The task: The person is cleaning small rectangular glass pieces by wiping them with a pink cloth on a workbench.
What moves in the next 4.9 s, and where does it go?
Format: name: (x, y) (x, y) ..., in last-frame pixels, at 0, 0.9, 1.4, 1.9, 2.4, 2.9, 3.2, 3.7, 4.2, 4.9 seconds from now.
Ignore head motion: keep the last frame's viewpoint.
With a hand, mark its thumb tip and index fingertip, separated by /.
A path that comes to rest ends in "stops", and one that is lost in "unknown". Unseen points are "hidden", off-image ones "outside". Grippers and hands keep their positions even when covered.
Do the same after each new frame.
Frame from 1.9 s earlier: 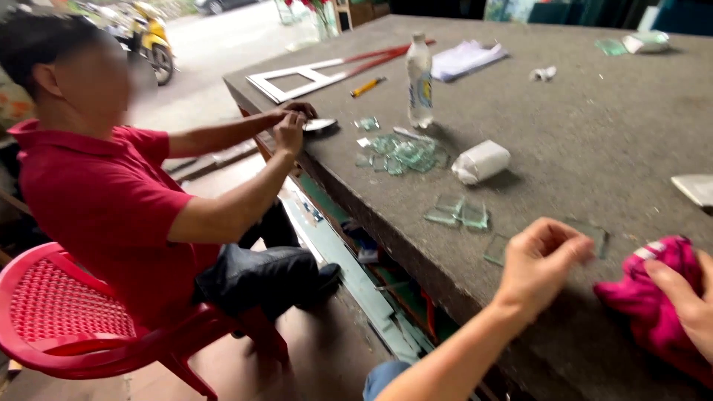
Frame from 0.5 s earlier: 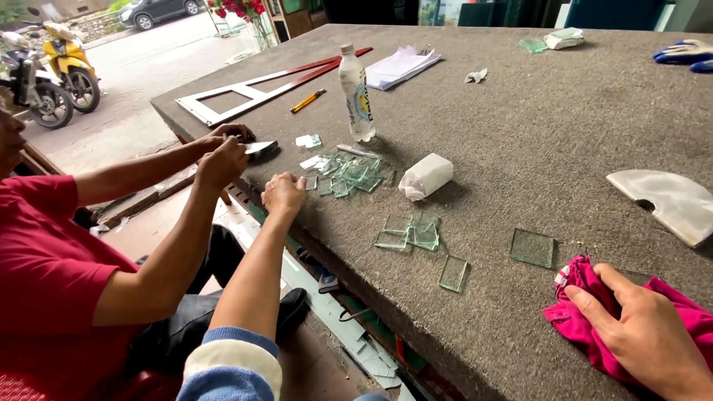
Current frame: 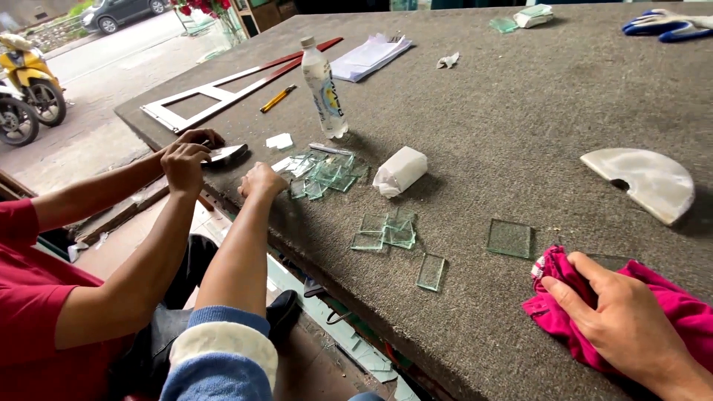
pink cloth: (607, 312) (651, 328) (652, 324) (644, 319) (643, 315) (658, 321) (659, 318) (675, 343) (669, 333) (653, 324)
small rectangular glass piece: hidden (542, 280) (552, 279) (528, 261) (535, 265) (553, 277) (563, 285) (553, 281) (551, 283) (556, 275)
left hand: (284, 184)/(264, 173) (560, 290)/(544, 248) (574, 304)/(561, 266) (534, 273)/(530, 240) (542, 279)/(531, 242) (567, 296)/(547, 253) (577, 295)/(563, 290) (556, 283)/(544, 285) (549, 283)/(539, 282) (555, 279)/(544, 281)
right hand: (544, 289)/(573, 298) (569, 272)/(555, 256) (554, 284)/(557, 273) (573, 269)/(577, 265) (576, 271)/(587, 257) (555, 278)/(563, 280) (560, 282)/(571, 279) (593, 260)/(542, 269) (552, 274)/(547, 294) (571, 268)/(555, 276)

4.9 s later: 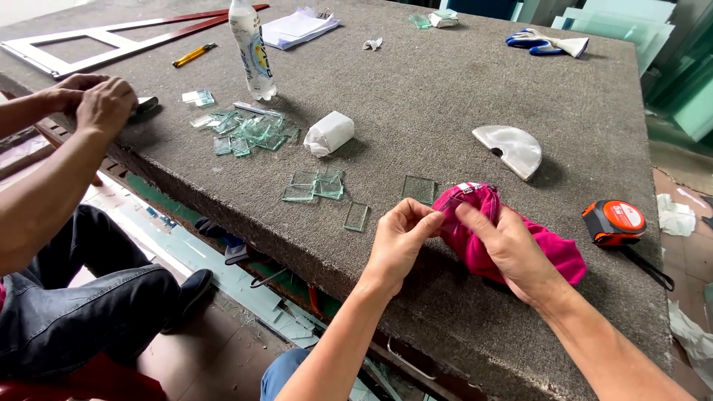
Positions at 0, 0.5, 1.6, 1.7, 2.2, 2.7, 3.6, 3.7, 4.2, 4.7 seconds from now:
small rectangular glass piece: (446, 212) (446, 219) (420, 209) (416, 204) (442, 212) (445, 218) (425, 219) (428, 217) (413, 215) (289, 171)
left hand: (445, 214)/(438, 217) (448, 215)/(442, 214) (408, 196)/(408, 197) (403, 195)/(406, 195) (442, 210)/(436, 208) (448, 215)/(442, 211) (420, 205)/(416, 204) (425, 205)/(421, 204) (399, 202)/(397, 201) (290, 160)/(289, 162)
right hand: (456, 202)/(445, 210) (439, 227)/(445, 227) (445, 236)/(437, 218) (454, 222)/(450, 208) (450, 218)/(445, 199) (441, 222)/(452, 219) (439, 240)/(431, 223) (447, 232)/(442, 217) (481, 212)/(491, 213) (469, 213)/(483, 223)

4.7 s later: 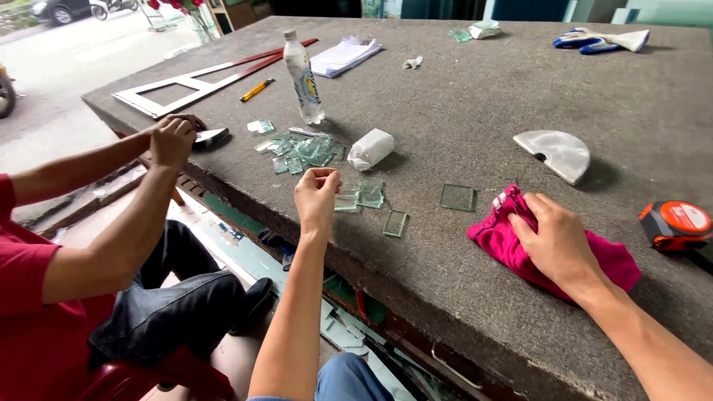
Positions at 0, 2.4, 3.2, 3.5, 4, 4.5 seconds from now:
pink cloth: (540, 247) (523, 235) (558, 237) (571, 256) (522, 217) (500, 233)
small rectangular glass piece: (335, 182) (318, 180) stops
small rectangular glass piece: (344, 203) (495, 232) (492, 219) (480, 226) (487, 245) (484, 239)
left hand: (337, 172)/(336, 174) (499, 240)/(493, 211) (489, 229)/(477, 229) (487, 236)/(481, 238) (476, 224)/(466, 229) (478, 228)/(473, 228)
right hand: (511, 216)/(527, 226) (515, 204)/(490, 217) (528, 193)/(532, 195) (491, 241)/(486, 226) (520, 212)/(514, 209) (501, 243)/(496, 225)

